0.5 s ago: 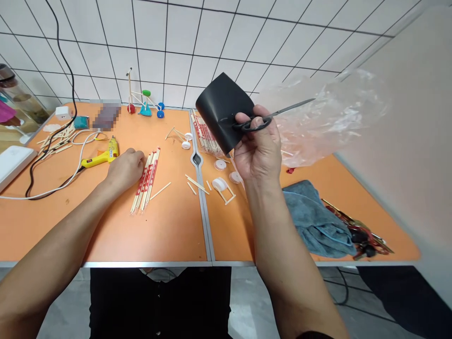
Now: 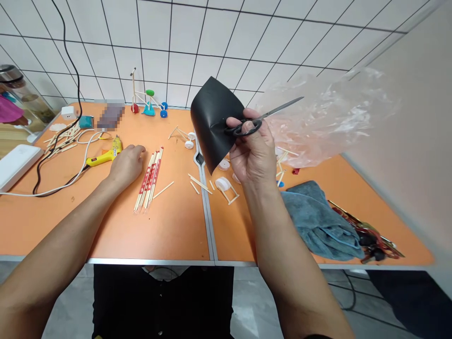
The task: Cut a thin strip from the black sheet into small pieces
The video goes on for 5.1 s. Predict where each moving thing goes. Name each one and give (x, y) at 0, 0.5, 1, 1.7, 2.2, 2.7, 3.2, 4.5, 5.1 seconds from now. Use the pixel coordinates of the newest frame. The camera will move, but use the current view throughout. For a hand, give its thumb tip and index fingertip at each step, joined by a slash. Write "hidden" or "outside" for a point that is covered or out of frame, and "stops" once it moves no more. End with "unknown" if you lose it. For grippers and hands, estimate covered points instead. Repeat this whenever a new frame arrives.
black sheet: (215, 121) (199, 126) (196, 128) (187, 134) (176, 132) (163, 137) (152, 143) (161, 140) (155, 135)
black-handled scissors: (260, 119) (247, 124) (241, 125) (227, 131) (220, 140) (209, 148) (188, 156) (205, 146) (201, 145)
red-printed chopstick packets: (149, 180) (148, 187) (162, 192) (188, 209) (187, 212) stops
long wooden stick: (163, 190) (163, 190) (174, 195) (197, 211) stops
left hand: (138, 156)/(145, 154) (159, 170)/(156, 164) (170, 179)/(169, 174) (197, 197)/(198, 191) (197, 185)/(206, 190) (193, 172)/(194, 151) (166, 146)/(174, 154) (174, 164)/(168, 148) (168, 156)/(161, 151)
right hand: (242, 118)/(241, 113) (230, 121)/(229, 117) (223, 126)/(226, 119) (213, 134)/(214, 125) (203, 144)/(206, 134) (188, 150)/(195, 140) (172, 159)/(178, 149) (186, 152)/(194, 145) (190, 146)/(189, 139)

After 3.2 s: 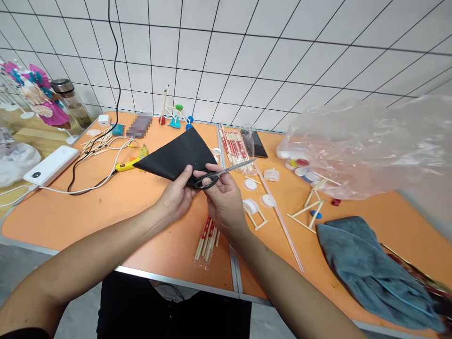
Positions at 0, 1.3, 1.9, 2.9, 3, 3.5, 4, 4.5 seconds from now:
black sheet: (180, 157) (190, 156) (183, 150) (160, 133) (161, 134) (162, 137) stops
black-handled scissors: (218, 175) (236, 167) (231, 166) (202, 182) stops
left hand: (192, 161)/(199, 170) (199, 181)/(194, 164) (194, 172)/(186, 165) (177, 154)/(170, 145) (178, 155)/(172, 146) stops
right hand: (202, 177)/(206, 166) (216, 171)/(223, 164) (221, 166)/(217, 157) (190, 192)/(190, 179) (189, 193)/(190, 180) (188, 194)/(189, 181) stops

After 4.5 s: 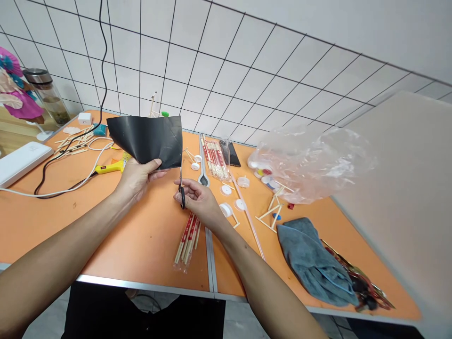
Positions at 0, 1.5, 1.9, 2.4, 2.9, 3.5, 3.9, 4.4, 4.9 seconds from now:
black sheet: (148, 140) (149, 141) (150, 140) (152, 141) (152, 143) (156, 143) (156, 145) (158, 145) (160, 147)
left hand: (165, 160)/(158, 149) (166, 161)/(158, 148) (167, 162)/(159, 150) (168, 164)/(161, 151) (170, 166)/(163, 155) (171, 167)/(164, 157) (172, 168)/(165, 159) (173, 170)/(165, 160) (174, 171)/(167, 163)

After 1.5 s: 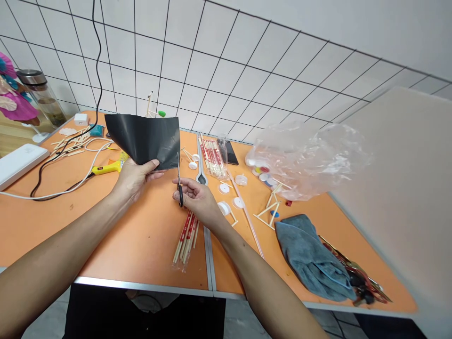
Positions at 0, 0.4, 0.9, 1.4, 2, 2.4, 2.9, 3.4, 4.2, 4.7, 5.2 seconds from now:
black sheet: (145, 140) (147, 140) (148, 141) (149, 143) (152, 143) (152, 145) (154, 145) (156, 146) (158, 148) stops
black-handled scissors: (179, 182) (180, 181) (181, 181) (181, 180) (183, 179) (183, 178) (184, 178) (185, 178) (186, 177) stops
left hand: (163, 160)/(155, 148) (164, 161)/(156, 149) (165, 164)/(158, 151) (167, 165)/(160, 154) (168, 167)/(161, 156) (169, 168)/(162, 159) (170, 169)/(162, 160) (171, 170)/(164, 162) (174, 172)/(165, 162) stops
right hand: (168, 195)/(169, 183) (169, 194)/(170, 183) (168, 194)/(170, 182) (171, 193)/(171, 181) (171, 192)/(173, 180) (171, 192)/(173, 180) (171, 190)/(172, 180) (171, 191)/(172, 180) (172, 188)/(172, 179) stops

